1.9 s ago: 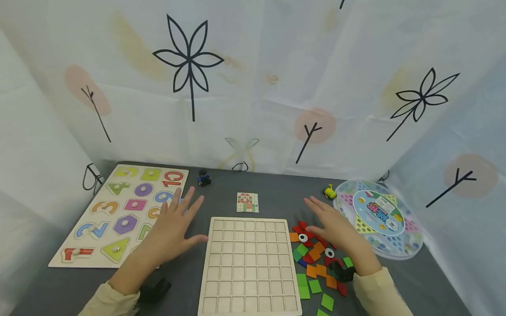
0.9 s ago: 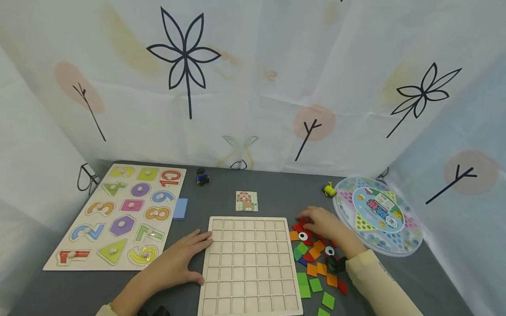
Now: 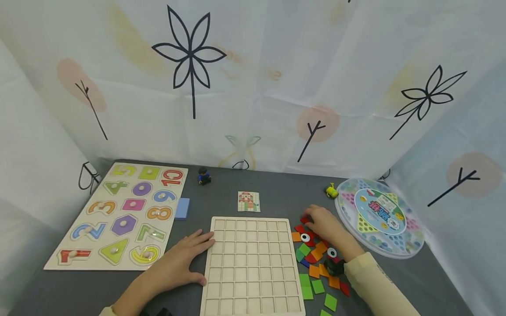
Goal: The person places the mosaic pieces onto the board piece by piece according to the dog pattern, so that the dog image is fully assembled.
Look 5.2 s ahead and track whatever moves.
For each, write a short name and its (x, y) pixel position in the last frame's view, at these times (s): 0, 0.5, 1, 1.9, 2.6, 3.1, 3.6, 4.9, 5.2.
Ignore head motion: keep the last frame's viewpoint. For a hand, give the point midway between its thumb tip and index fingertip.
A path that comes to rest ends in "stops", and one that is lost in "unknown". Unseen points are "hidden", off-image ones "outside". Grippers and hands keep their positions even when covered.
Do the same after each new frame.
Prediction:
red quarter-circle tile: (304, 219) (304, 219) (304, 220) (238, 221) (231, 225) stops
orange square tile: (296, 237) (296, 237) (296, 237) (296, 237) (296, 237) (296, 237) (296, 237) (246, 223) (241, 223)
right hand: (300, 223) (296, 220) (299, 222) (234, 225) (224, 228) (245, 220) (294, 234) (238, 226) (233, 228)

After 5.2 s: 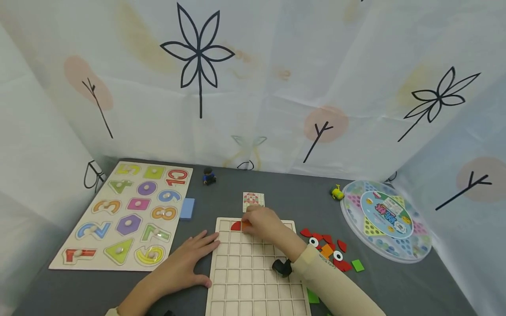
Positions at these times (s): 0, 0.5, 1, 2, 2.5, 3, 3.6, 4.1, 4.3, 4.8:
red quarter-circle tile: (317, 236) (317, 236) (317, 236) (317, 230) (300, 220) (259, 225) stops
right hand: (239, 229) (259, 223) (313, 230) (311, 234) (292, 225) (252, 227) (249, 229) (253, 225) (274, 220) (325, 235)

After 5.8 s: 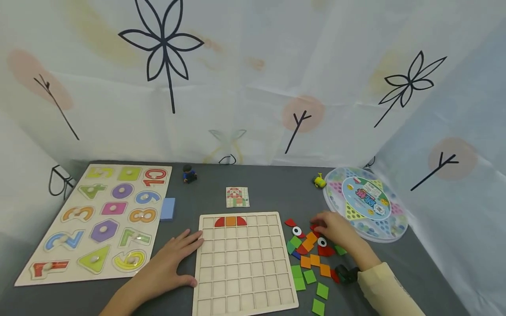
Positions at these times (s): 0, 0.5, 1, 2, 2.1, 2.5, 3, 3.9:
red quarter-circle tile: (315, 227) (312, 219) (311, 217) (300, 210) (281, 210) (213, 228) (205, 234) (207, 234)
right hand: (308, 227) (306, 223) (304, 221) (293, 216) (276, 215) (209, 229) (200, 236) (312, 233)

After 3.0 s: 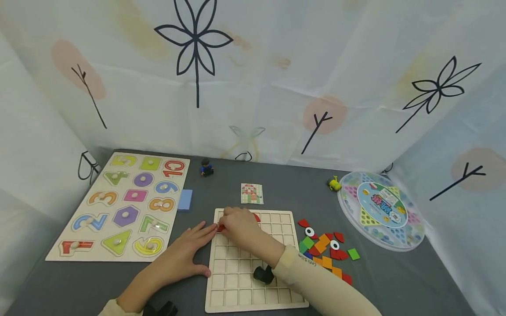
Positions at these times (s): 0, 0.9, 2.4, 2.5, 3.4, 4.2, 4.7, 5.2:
green square tile: (353, 254) hidden (227, 235) (223, 237) stops
red quarter-circle tile: (304, 223) (304, 223) (304, 223) (304, 223) (304, 223) (302, 220) (269, 228) (218, 253)
right hand: (215, 229) (325, 235) (221, 238) (217, 239) (248, 221) (295, 224) (261, 232) (212, 255)

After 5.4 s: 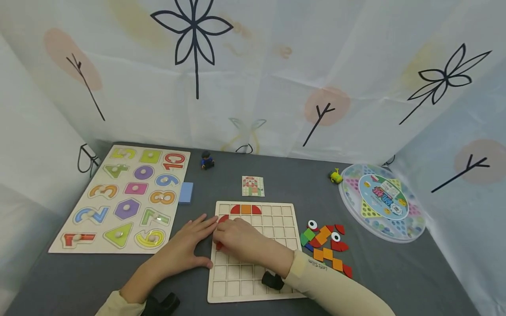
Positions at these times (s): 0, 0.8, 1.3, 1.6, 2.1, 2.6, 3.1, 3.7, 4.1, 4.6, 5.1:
round white eye tile: (312, 225) (312, 225) (312, 225) (312, 225) (312, 222) (256, 221) (235, 220) stops
right hand: (213, 248) (215, 249) (278, 219) (307, 225) (306, 226) (251, 223) (230, 222) (231, 219) (237, 217) (323, 224) (327, 226)

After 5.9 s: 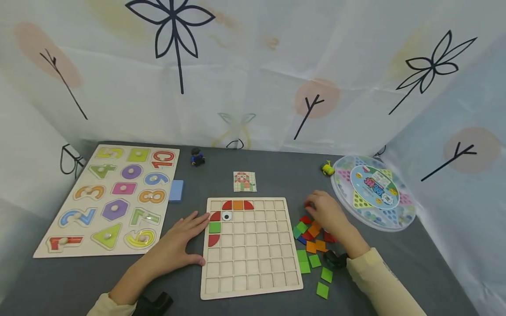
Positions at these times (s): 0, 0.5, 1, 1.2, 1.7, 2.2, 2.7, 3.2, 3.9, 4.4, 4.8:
red triangle tile: (308, 204) (237, 217) stops
round white eye tile: (328, 229) (328, 229) (328, 229) (328, 229) (328, 229) (328, 228) (328, 228) (327, 227) (257, 214) (249, 215) (249, 215)
right hand: (299, 209) (232, 219) (231, 220) (230, 220) (230, 220) (271, 204) (324, 227) (321, 229) (252, 217) (243, 219) (244, 217)

